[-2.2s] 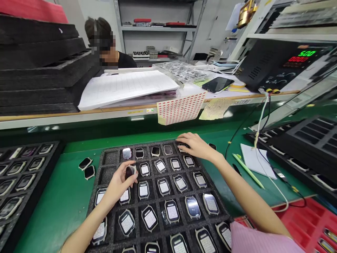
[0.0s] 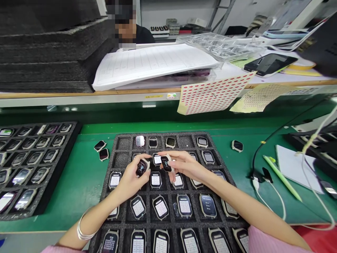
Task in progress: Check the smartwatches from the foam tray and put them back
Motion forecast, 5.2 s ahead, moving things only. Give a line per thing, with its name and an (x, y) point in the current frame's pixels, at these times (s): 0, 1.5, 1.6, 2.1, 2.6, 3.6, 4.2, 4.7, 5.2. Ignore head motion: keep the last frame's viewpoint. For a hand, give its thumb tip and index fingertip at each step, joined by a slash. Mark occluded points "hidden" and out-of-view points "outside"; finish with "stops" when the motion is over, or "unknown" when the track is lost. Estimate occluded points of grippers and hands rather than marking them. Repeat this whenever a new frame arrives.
silver smartwatch: (142, 167) (140, 164) (140, 164) (148, 162) (150, 164) (147, 164) (137, 158) (119, 161) (120, 160)
silver smartwatch: (166, 163) (172, 159) (173, 160) (172, 161) (172, 162) (187, 140) hidden hidden hidden
silver smartwatch: (171, 142) (171, 142) (171, 142) (171, 142) (171, 142) (171, 142) (170, 142) (171, 144) (175, 137)
left hand: (148, 170)/(151, 157) (144, 165)/(146, 154) (144, 165)/(146, 155) (147, 163)/(150, 152) (148, 167)/(151, 155) (152, 162)/(152, 155) (142, 162)/(139, 146) (130, 158)/(128, 152) (149, 139)/(144, 139)
right hand: (169, 163)/(158, 154) (176, 160)/(164, 149) (176, 160)/(164, 150) (172, 162)/(166, 154) (173, 163)/(163, 151) (185, 143)/(183, 133) (168, 146)/(167, 139) (170, 144)/(172, 145) (180, 136)/(171, 129)

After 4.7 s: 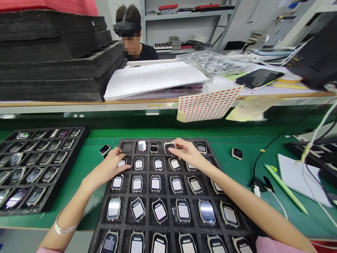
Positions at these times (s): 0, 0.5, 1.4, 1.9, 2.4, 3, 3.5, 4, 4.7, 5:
silver smartwatch: (170, 148) (174, 141) (173, 150) (172, 149) (173, 152) (173, 152) (173, 152) (173, 151) (175, 151) (176, 152)
purple smartwatch: (142, 145) (144, 143) (150, 148) (154, 152) (156, 155) (154, 153) (155, 154) (154, 152) (155, 150) (156, 150)
left hand: (132, 161)/(131, 156) (150, 144)/(145, 144) unknown
right hand: (169, 147)/(171, 149) (177, 140)/(169, 134) (177, 148)/(168, 141) (176, 148)/(167, 141) (176, 151)/(168, 144) (175, 152)/(167, 144) (175, 151)/(167, 143) (176, 151)/(167, 141) (177, 150)/(169, 138) (176, 150)/(169, 139)

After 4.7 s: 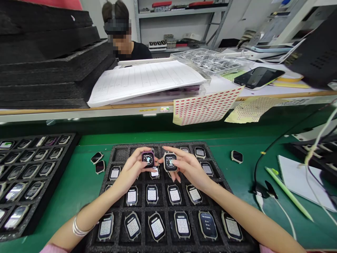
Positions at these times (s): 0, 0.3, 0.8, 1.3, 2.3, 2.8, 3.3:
silver smartwatch: (170, 162) (171, 162) (168, 161) (166, 152) stops
purple smartwatch: (148, 160) (149, 160) (143, 154) (142, 157) (138, 161) (147, 166) (147, 167)
silver smartwatch: hidden hidden hidden hidden (165, 158) (169, 169) (169, 167)
left hand: (147, 162)/(151, 150) (148, 163)/(151, 150) (144, 158)/(145, 145) (147, 158)/(147, 149) (148, 164)/(147, 151) (155, 169)/(155, 156) (155, 170)/(155, 159)
right hand: (171, 160)/(163, 146) (170, 161)/(163, 147) (168, 172)/(162, 147) (165, 156)/(160, 144) (163, 157)/(159, 145) (173, 169)/(160, 154) (174, 168)/(161, 155)

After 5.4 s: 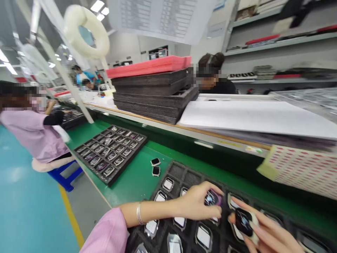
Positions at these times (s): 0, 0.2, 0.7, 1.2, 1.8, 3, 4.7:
purple smartwatch: (213, 199) (212, 202) (212, 213) (210, 213) (209, 212) (200, 215) (202, 217)
silver smartwatch: (245, 223) (242, 221) (243, 232) (242, 235) (244, 224) (244, 236) (247, 249)
left hand: (222, 214)/(223, 193) (223, 212)/(221, 192) (212, 219)/(220, 201) (214, 217)/(217, 202) (216, 214)/(217, 203) (206, 223)/(209, 214) (214, 223)/(208, 209)
right hand: (251, 216)/(235, 195) (248, 222)/(231, 199) (245, 235)/(231, 204) (244, 231)/(229, 206) (257, 231)/(238, 202) (247, 239)/(230, 213) outside/(229, 222)

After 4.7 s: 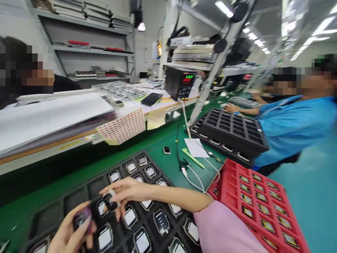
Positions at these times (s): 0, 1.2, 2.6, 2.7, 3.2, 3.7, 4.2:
purple smartwatch: (82, 220) (79, 216) (76, 222) (76, 222) (69, 228) (80, 224) (90, 220)
silver smartwatch: (110, 200) (107, 196) (107, 194) (106, 194) (112, 197) (114, 200) (111, 191)
left hand: (90, 213)/(90, 201) (88, 214)/(87, 198) (83, 220)/(86, 198) (84, 219)/(86, 197) (79, 218)/(78, 205) (131, 165)/(128, 164) (94, 229)/(91, 203)
right hand: (114, 202)/(99, 196) (104, 200)/(97, 185) (105, 196)/(98, 182) (105, 196)/(98, 184) (110, 202)/(101, 188) (117, 214)/(105, 196) (106, 196)/(101, 183)

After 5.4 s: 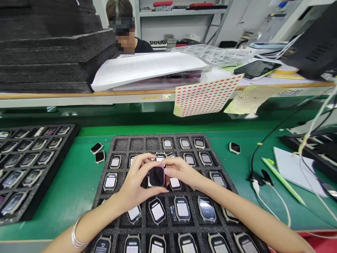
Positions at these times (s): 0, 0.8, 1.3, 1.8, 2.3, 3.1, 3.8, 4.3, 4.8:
purple smartwatch: (156, 176) (159, 180) (159, 182) (159, 183) (159, 183) (159, 182) (150, 169) (155, 171) (157, 175)
silver smartwatch: (161, 160) (153, 165) (153, 166) (154, 166) (153, 165) (154, 165) (164, 152) (161, 154) (155, 159)
left hand: (164, 185)/(162, 163) (170, 201)/(163, 167) (167, 196)/(163, 170) (168, 199)/(163, 169) (167, 198)/(163, 169) (164, 191)/(162, 168) (158, 179)/(153, 161) (162, 183)/(157, 163) (163, 189)/(159, 165)
right hand: (163, 171)/(156, 168) (164, 185)/(151, 180) (164, 193)/(152, 177) (164, 192)/(151, 177) (164, 191)/(151, 176) (164, 191)/(151, 177) (161, 165)/(155, 152) (156, 172)/(150, 159) (161, 180)/(152, 174)

